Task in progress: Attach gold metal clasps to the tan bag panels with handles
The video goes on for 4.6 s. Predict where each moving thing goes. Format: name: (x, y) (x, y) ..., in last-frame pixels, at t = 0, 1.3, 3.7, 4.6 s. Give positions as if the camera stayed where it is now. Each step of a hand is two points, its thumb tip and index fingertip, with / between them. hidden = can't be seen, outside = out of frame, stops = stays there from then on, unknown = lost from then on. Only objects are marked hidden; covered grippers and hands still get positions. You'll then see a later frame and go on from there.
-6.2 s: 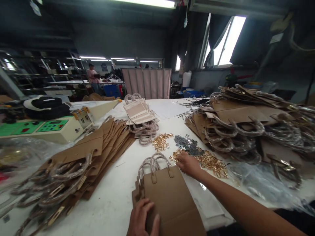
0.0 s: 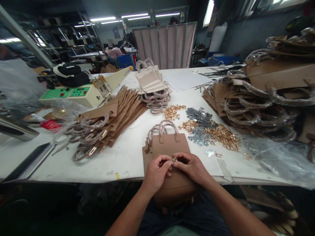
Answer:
tan bag panel with handles: (172, 170) (176, 167) hidden (183, 231)
gold twist-lock clasp: (174, 160) (179, 156) (172, 195) (186, 172)
left hand: (171, 160)/(171, 162) (161, 146)/(155, 137) unknown
right hand: (174, 163)/(173, 159) (179, 159)/(178, 157) (171, 207)/(172, 194) (187, 177)/(184, 169)

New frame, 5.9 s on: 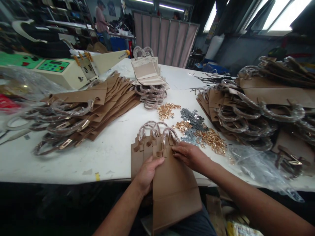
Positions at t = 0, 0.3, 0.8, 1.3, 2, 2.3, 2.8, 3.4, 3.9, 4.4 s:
tan bag panel with handles: (175, 185) (175, 183) (175, 182) (174, 183) (176, 185) (177, 186) (179, 189) (176, 180) (181, 187) (176, 174)
gold twist-lock clasp: (174, 152) (175, 151) (177, 150) (176, 152) (175, 153) (175, 153) (175, 155) (176, 152) (176, 158) (175, 164)
left hand: (165, 159)/(168, 154) (165, 158)/(167, 153) (165, 157)/(168, 153) (165, 157)/(167, 154) (166, 158)/(168, 154) (166, 158)/(168, 154) (167, 159)/(170, 155) (169, 156)/(163, 148) (168, 159)/(161, 157) (160, 156)/(156, 154)
right hand: (176, 154)/(171, 153) (176, 153)/(173, 152) (179, 153)/(175, 153) (179, 155)/(176, 156) (178, 157)/(180, 160) (177, 157)/(180, 160) (177, 158)/(179, 161) (183, 160)/(182, 152) (209, 160)/(206, 160) (208, 162)/(204, 159)

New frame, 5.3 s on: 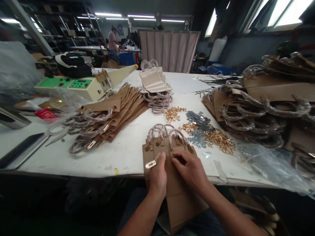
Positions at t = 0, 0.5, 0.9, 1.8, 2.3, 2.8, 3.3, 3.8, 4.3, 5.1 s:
tan bag panel with handles: (181, 185) (180, 191) (180, 192) (179, 191) (181, 171) (180, 167) (188, 171) (188, 177) (180, 173) (180, 172)
small gold strap loop: (172, 156) (168, 157) (169, 158) (168, 158) (163, 151) (164, 152) (164, 153) (165, 154) hidden hidden
small gold strap loop: hidden hidden hidden hidden hidden hidden (212, 148) (198, 155) (191, 154) (188, 148)
left hand: (163, 154)/(163, 152) (163, 155)/(166, 153) (162, 156)/(164, 154) (163, 157)/(166, 153) (161, 147)/(162, 146) (169, 148)/(154, 136) (191, 154)/(193, 149) (199, 155)/(199, 156) (185, 143)/(188, 142) (190, 136)/(187, 137)
right hand: (175, 158)/(172, 157) (171, 158)/(168, 157) (171, 160)/(169, 160) (170, 160)/(169, 160) (207, 158)/(204, 156) (219, 146)/(217, 142) (213, 147)/(212, 150) (200, 157)/(197, 153) (192, 154)/(190, 156) (191, 150)/(188, 151)

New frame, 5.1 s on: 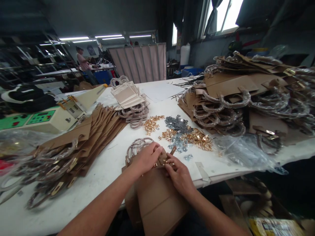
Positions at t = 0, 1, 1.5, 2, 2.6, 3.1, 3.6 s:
tan bag panel with handles: (158, 193) (160, 203) (162, 215) (162, 219) stops
small gold strap loop: (165, 163) (172, 160) (171, 169) (172, 170) (172, 171) stops
left hand: (163, 150)/(163, 150) (163, 166)/(156, 163) (162, 179)/(158, 177) (164, 178)/(159, 175) (165, 179)/(159, 175) (167, 180)/(162, 176) (167, 181)/(164, 180)
right hand: (167, 164)/(166, 165) (175, 162)/(174, 161) (175, 171)/(175, 172) (176, 174)/(173, 174) (176, 175)/(174, 176) (177, 175)/(172, 171) (178, 177)/(174, 179)

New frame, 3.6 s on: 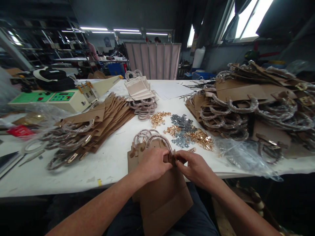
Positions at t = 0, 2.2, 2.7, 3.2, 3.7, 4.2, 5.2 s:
tan bag panel with handles: (163, 190) (157, 100) (133, 92) stops
gold twist-lock clasp: hidden hidden hidden hidden (172, 134) (162, 143) (154, 167)
right hand: (179, 162)/(176, 163) (154, 82)/(154, 84) (131, 101)/(136, 101) (158, 112)/(159, 113) (171, 136)/(172, 134) (163, 141)/(163, 143) unknown

